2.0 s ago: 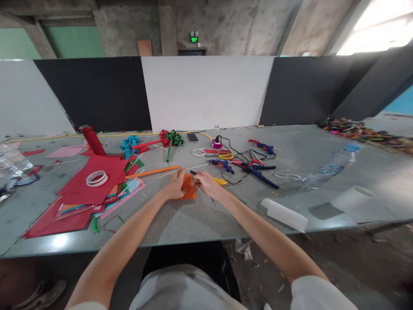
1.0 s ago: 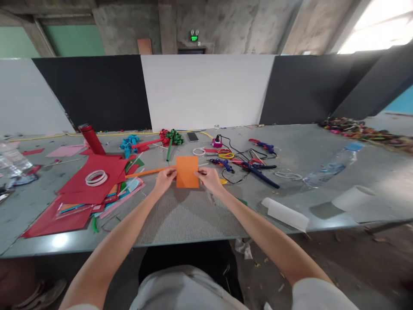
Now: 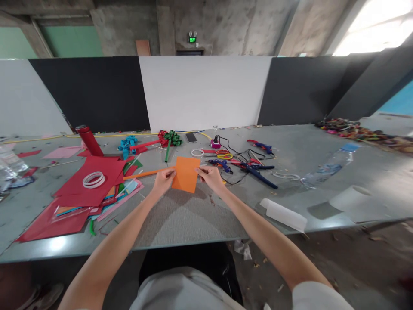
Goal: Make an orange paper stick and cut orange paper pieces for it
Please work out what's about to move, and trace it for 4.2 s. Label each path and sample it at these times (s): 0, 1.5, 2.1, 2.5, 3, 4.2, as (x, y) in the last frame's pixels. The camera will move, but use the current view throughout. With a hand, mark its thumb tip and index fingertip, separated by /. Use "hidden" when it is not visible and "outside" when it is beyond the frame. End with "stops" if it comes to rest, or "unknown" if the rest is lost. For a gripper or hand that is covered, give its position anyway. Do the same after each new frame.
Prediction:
orange paper sheet: (186, 174) (183, 172) (187, 167) (188, 166) (186, 171) (180, 172)
right hand: (195, 168)/(197, 175) (194, 172)/(192, 175) (198, 168)/(192, 165) (198, 169)/(195, 161) (197, 171)/(190, 163) (190, 181)/(181, 173)

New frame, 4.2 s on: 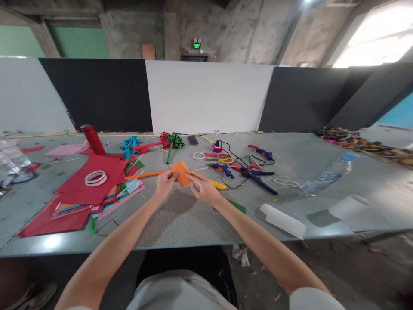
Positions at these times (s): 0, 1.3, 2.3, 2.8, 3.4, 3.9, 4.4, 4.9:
orange paper sheet: (181, 174) (189, 184) (191, 177) (189, 174) (187, 172) (187, 173) (193, 181) (192, 180)
left hand: (179, 172)/(178, 177) (185, 180)/(185, 184) (187, 181)/(187, 185) (186, 179)/(186, 182) (185, 177)/(185, 180) (188, 182)/(186, 186) (193, 189)/(187, 194) (192, 188)/(186, 193)
right hand: (192, 184)/(183, 175) (197, 172)/(195, 179) (197, 172)/(202, 184) (191, 176)/(197, 187) (190, 178)/(190, 188) (191, 176)/(196, 187) (199, 170)/(206, 180) (199, 170)/(207, 180)

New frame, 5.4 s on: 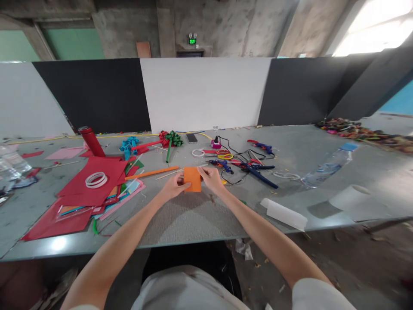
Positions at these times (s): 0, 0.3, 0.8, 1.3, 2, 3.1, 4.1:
orange paper sheet: (192, 179) (188, 182) (187, 183) (188, 188) (188, 190) (188, 190) (186, 188)
yellow utility knife: (223, 182) (223, 182) (223, 182) (209, 179) (203, 175) (207, 208) (201, 208)
left hand: (191, 184)/(189, 179) (186, 177)/(183, 171) (183, 181)/(184, 168) (185, 188)/(192, 183) (188, 188)/(192, 184) (186, 188)/(194, 186) (179, 186)/(188, 180)
right hand: (198, 167)/(204, 178) (194, 170)/(198, 181) (190, 181)/(196, 188) (197, 178)/(199, 175) (205, 177)/(201, 171) (211, 210)/(205, 206) (204, 210)/(202, 210)

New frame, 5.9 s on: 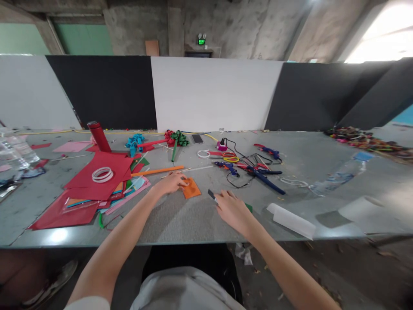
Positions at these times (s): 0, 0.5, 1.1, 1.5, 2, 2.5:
yellow utility knife: (219, 204) (236, 217) stops
long white tissue: (292, 221) (292, 221) (292, 221) (292, 221) (287, 214) (262, 201)
left hand: (184, 188)/(187, 189) (183, 188)/(187, 188) (189, 187)/(189, 187) (188, 189)/(197, 186) (191, 186)/(199, 184) (208, 193)/(214, 193)
right hand: (220, 204)/(217, 202) (197, 197)/(191, 190) (196, 198)/(192, 192) (208, 200)/(202, 197) (287, 213)/(285, 215) (268, 193)/(267, 191)

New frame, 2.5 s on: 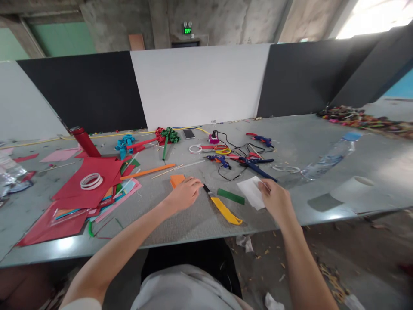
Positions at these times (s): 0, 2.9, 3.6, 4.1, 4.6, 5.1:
long white tissue: (253, 192) (268, 183) (265, 183) (290, 175) (297, 180) (297, 180)
small white tissue sheet: (352, 189) (352, 189) (352, 189) (352, 189) (356, 184) (302, 194)
left hand: (199, 190)/(206, 189) (235, 172)/(239, 172) (252, 175)/(250, 173) (236, 176)/(236, 164) (239, 181)/(242, 170) (230, 192)/(236, 180)
right hand: (259, 183)/(259, 181) (285, 184)/(285, 189) (261, 181)/(262, 186) (303, 175)/(304, 175) (334, 177)/(394, 180) unknown

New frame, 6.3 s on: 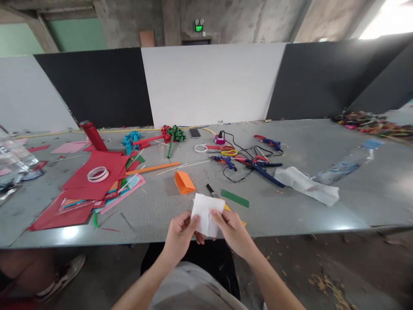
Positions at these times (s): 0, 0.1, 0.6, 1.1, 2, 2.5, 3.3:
small white tissue sheet: (207, 214) (205, 215) (205, 222) (205, 233) (204, 222) (195, 222) (201, 224)
left hand: (199, 215)/(200, 227) (198, 216)/(198, 227) (199, 234)/(200, 232) (198, 223)/(202, 218) (190, 217)/(187, 227) (174, 215)/(173, 213) (203, 230)/(205, 233)
right hand: (211, 211)/(211, 225) (211, 213)/(206, 216) (211, 223)/(213, 225) (214, 229)/(206, 225) (218, 221)/(226, 233) (215, 216)/(220, 224) (212, 223)/(202, 224)

